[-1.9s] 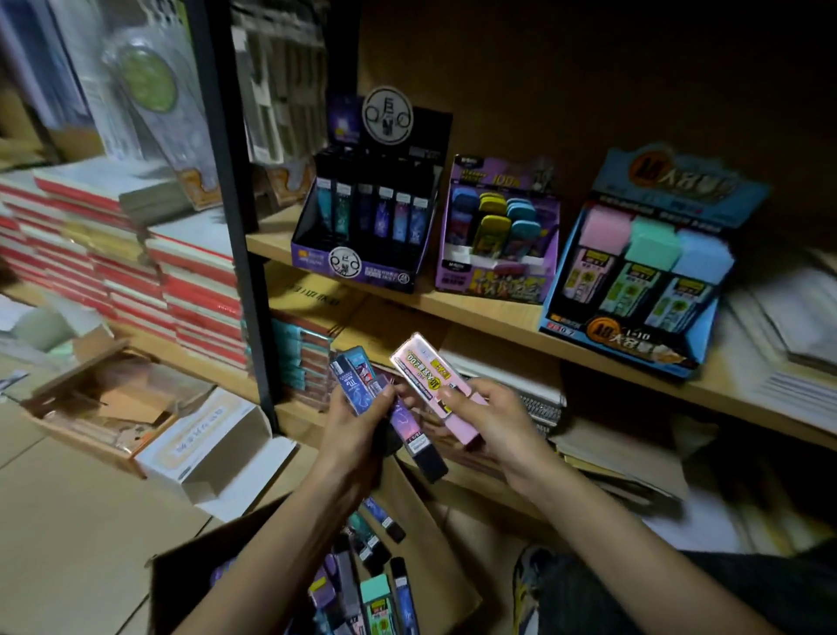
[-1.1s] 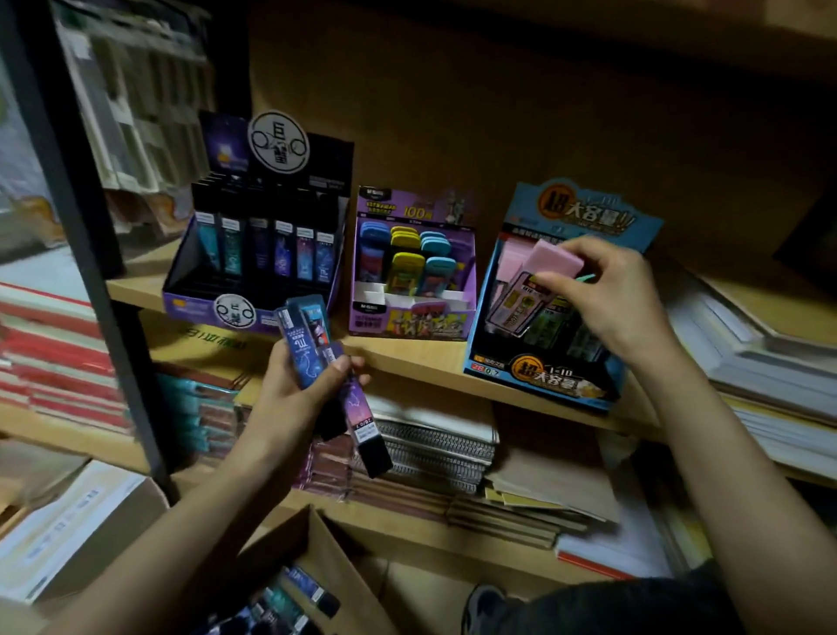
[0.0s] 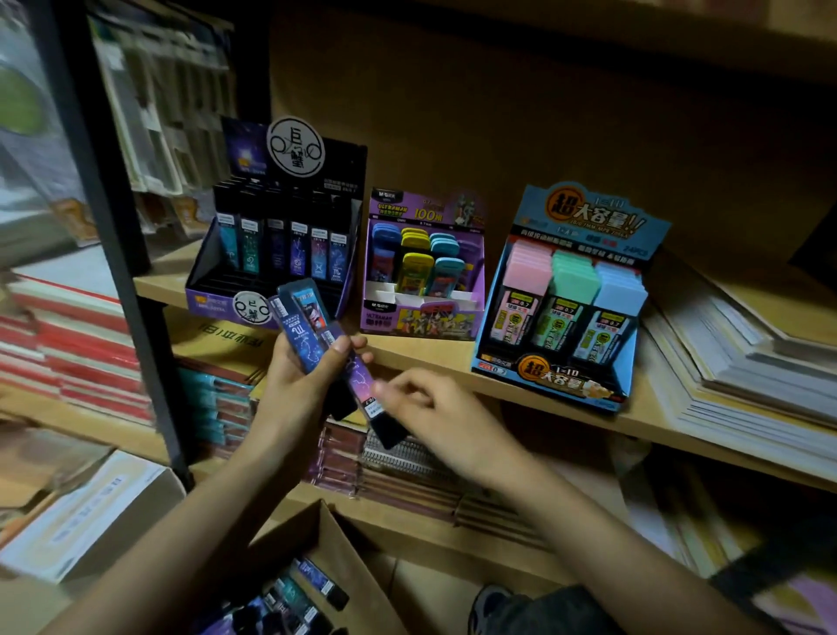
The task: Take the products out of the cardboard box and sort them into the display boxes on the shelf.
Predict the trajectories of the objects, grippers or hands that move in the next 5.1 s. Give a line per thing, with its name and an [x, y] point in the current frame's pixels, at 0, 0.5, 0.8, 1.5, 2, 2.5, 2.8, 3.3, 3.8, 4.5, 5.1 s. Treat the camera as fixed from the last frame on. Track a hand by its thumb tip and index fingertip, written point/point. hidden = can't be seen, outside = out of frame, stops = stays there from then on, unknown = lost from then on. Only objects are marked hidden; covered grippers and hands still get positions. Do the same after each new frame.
slim pink-purple lead tube: [369, 394] [303, 343] [288, 256] [271, 247] stops
slim blue lead tube: [305, 343] [193, 341] [164, 345] [110, 343] [129, 348] [196, 351] [297, 265] [296, 242] [286, 248] [294, 251] [294, 251]
teal cartoon lead case: [315, 314] [203, 316] [172, 325] [112, 323] [141, 338] [127, 328] [147, 347] [137, 329] [140, 340] [301, 360] [448, 243]
left hand: [344, 340]/[343, 324] [234, 335]/[239, 319] [188, 331]/[203, 326] [125, 327]/[142, 317] [106, 316]/[135, 307] [140, 315]/[156, 310] [149, 331]/[156, 334] [136, 331]/[159, 323] [149, 340]/[154, 338] [295, 379]/[289, 337] [386, 333]/[395, 285]
right hand: [370, 390]/[379, 404] [339, 340]/[343, 326] [329, 220]/[336, 213] [266, 206]/[272, 197] [227, 247]/[237, 257] [231, 370]/[235, 368] [328, 250]/[327, 244] [298, 204]/[300, 197] [285, 213]/[291, 194] [299, 346]/[292, 334] [456, 229]/[464, 217]

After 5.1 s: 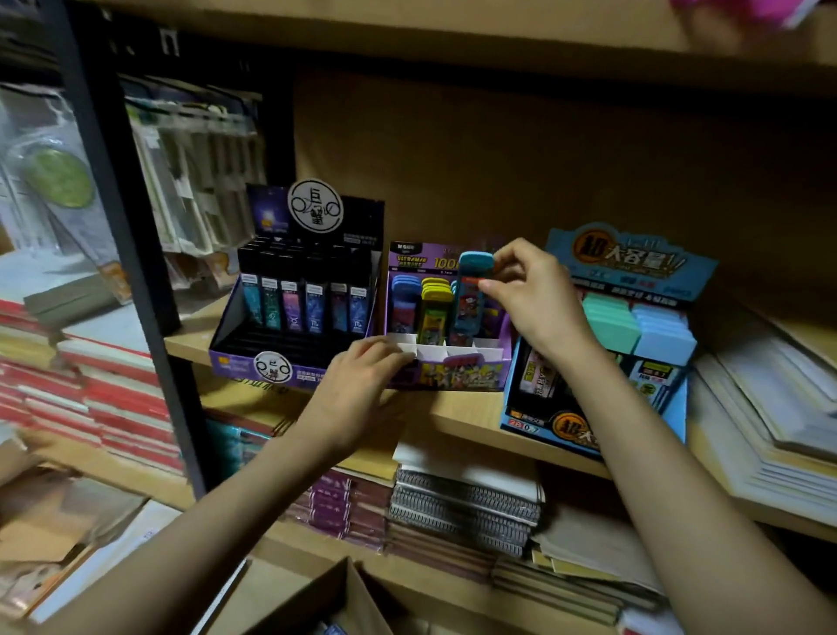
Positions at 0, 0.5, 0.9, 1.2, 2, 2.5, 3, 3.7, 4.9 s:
teal cartoon lead case: [469, 296] [471, 305] [457, 327] stops
slim violet lead tube: hidden hidden hidden hidden hidden outside outside outside [329, 505]
slim dark purple lead tube: hidden hidden hidden hidden hidden hidden hidden outside [252, 498]
left hand: [409, 389]/[416, 338] [391, 385]/[398, 348] [387, 395]/[394, 350] [331, 507]/[343, 481] outside outside outside outside [254, 514]/[250, 512]
right hand: [477, 279]/[485, 267] [477, 290]/[485, 263] [469, 307]/[468, 289] [434, 346]/[427, 324] outside outside outside outside [335, 510]/[336, 500]

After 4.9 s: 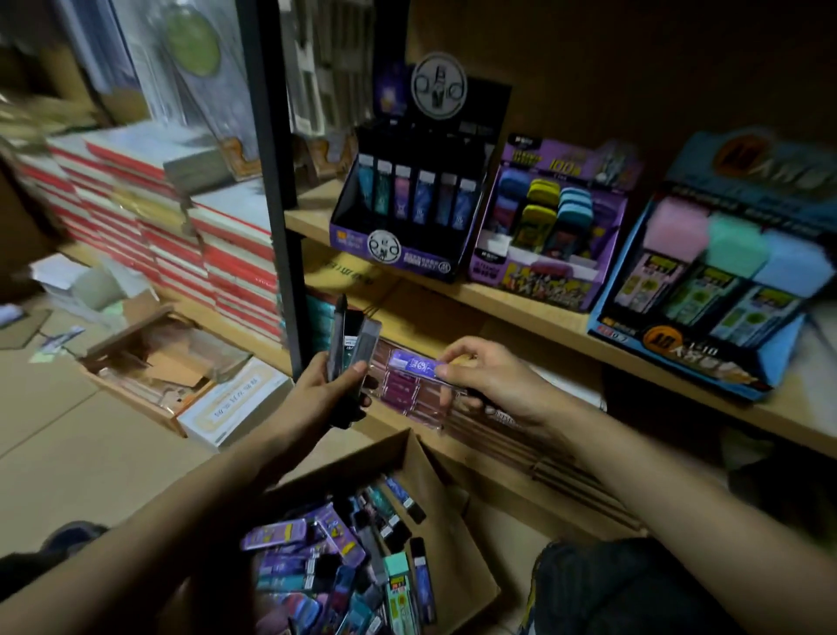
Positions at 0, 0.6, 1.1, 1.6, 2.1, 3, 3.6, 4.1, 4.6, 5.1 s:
slim violet lead tube: [425, 368] [440, 277] [445, 166] [438, 194] stops
slim dark purple lead tube: [362, 351] [385, 262] [336, 222] [339, 230] [348, 230] [394, 269] [389, 260] [466, 176] [461, 193] [451, 199]
slim teal lead tube: [339, 334] [355, 246] [305, 212] [308, 219] [317, 220] [335, 239] [301, 215] [315, 207] [323, 208] [342, 215]
slim dark green lead tube: hidden [369, 266] [321, 233] [325, 236] [334, 237] [361, 288] [327, 237] [340, 237] [345, 238] [363, 244]
left hand: [366, 361]/[358, 362] [390, 276]/[385, 270] [338, 241]/[336, 233] [342, 244]/[341, 238] [351, 246]/[351, 235] [360, 249]/[371, 246] [337, 234]/[346, 237] [346, 238]/[352, 227] [350, 242]/[359, 228] [367, 248]/[374, 232]
right hand: [433, 369]/[432, 363] [453, 261]/[462, 254] [462, 130]/[471, 111] [437, 174]/[445, 146] [440, 147]/[437, 137] [375, 276]/[392, 262] [414, 267]/[417, 249] [481, 145]/[493, 112] [461, 171]/[466, 146] [432, 172]/[434, 175]

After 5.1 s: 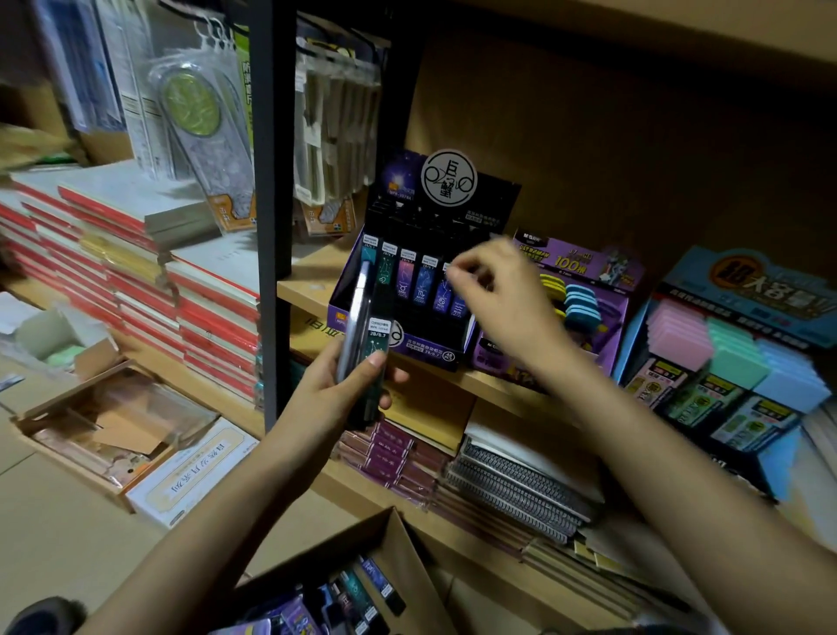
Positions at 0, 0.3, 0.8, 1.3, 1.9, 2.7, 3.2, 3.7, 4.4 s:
slim teal lead tube: [356, 318] [404, 372] [486, 347] [450, 314] [367, 255] [363, 264] stops
slim dark green lead tube: [375, 348] [421, 398] [424, 417] [334, 345] [287, 318] [319, 329] [409, 284] [386, 264] [383, 272]
slim speckled blue lead tube: hidden hidden hidden hidden [262, 301] [297, 305] [307, 333] [294, 331] [300, 327]
left hand: [382, 355]/[386, 333] [425, 407]/[426, 382] [425, 429]/[416, 416] [332, 351]/[334, 339] [284, 321]/[286, 316] [315, 334]/[320, 323] [300, 322]/[321, 330] [310, 326]/[301, 319] [320, 331]/[301, 315]
right hand: [447, 270]/[447, 270] [431, 333]/[414, 345] [525, 308]/[510, 301] [451, 257]/[450, 263] [379, 210]/[382, 202] [380, 244]/[377, 267] [433, 257]/[434, 252] [394, 234]/[397, 225] [383, 248]/[393, 241]

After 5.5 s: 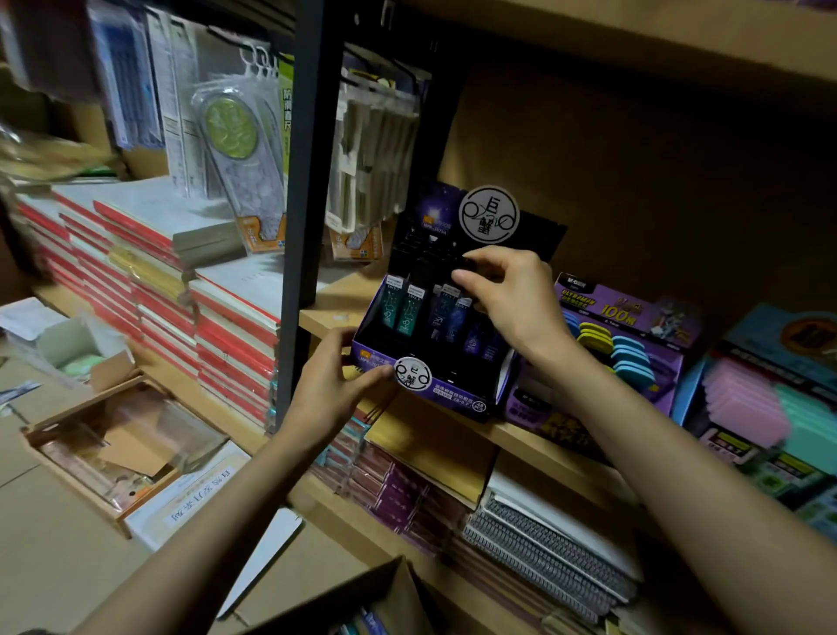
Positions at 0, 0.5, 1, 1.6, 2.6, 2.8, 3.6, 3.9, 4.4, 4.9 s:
wide mint green lead case: hidden hidden outside outside outside outside outside outside outside [365, 451]
slim blue lead tube: hidden hidden outside outside outside outside outside outside [393, 621] [462, 425]
bunch of purple and black lead cases: hidden hidden hidden hidden outside outside outside outside outside [316, 470]
left hand: [390, 365]/[366, 325] [384, 365]/[364, 326] [292, 551]/[286, 537] outside outside outside outside outside [348, 629]/[356, 608] [361, 439]/[366, 428]
right hand: [454, 268]/[457, 254] [436, 279]/[445, 280] [418, 460]/[417, 447] outside outside outside outside outside [368, 577]/[366, 586] [456, 377]/[447, 386]

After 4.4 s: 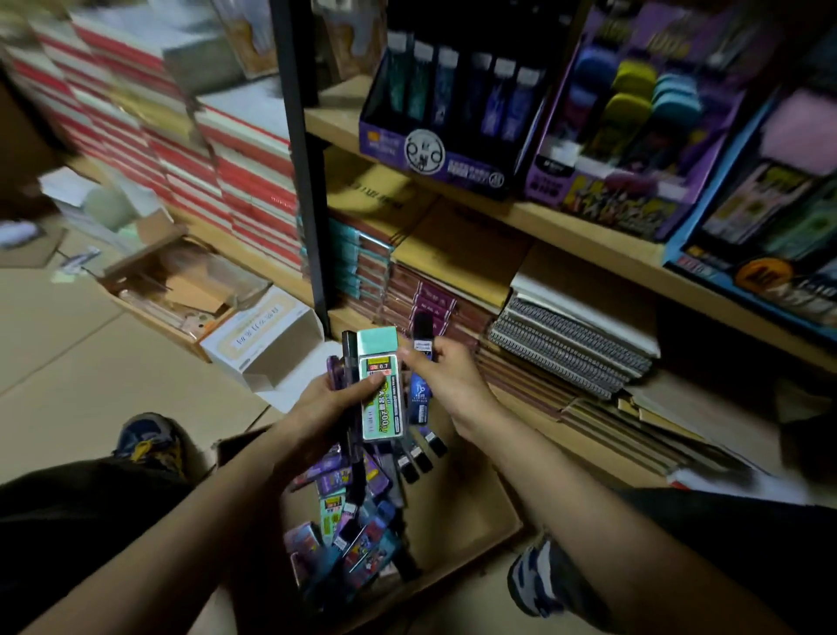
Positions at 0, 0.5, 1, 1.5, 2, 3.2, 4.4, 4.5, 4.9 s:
wide mint green lead case: [381, 384] [372, 199] [343, 172] [345, 175] [405, 202] outside outside stops
slim blue lead tube: [420, 371] [474, 180] [476, 66] [467, 92] stops
slim violet lead tube: hidden hidden hidden hidden hidden [592, 273] [567, 245] [556, 209] [530, 60]
bunch of purple and black lead cases: [347, 399] [335, 238] [306, 205] [308, 208] [362, 224] [559, 284] [516, 261] [484, 236] [367, 192]
left hand: [384, 380]/[392, 375] [372, 202]/[380, 206] [343, 174]/[353, 181] [342, 171]/[354, 177] [410, 192]/[416, 193] [616, 259]/[603, 258] [569, 220]/[584, 214] [530, 190]/[539, 194] [393, 140]/[404, 141]
right hand: [398, 345]/[396, 350] [467, 130]/[458, 143] [473, 15]/[481, 2] [472, 48]/[480, 58] [431, 137]/[423, 141] outside [582, 183]/[584, 186] [587, 154]/[586, 153] [564, 5]/outside

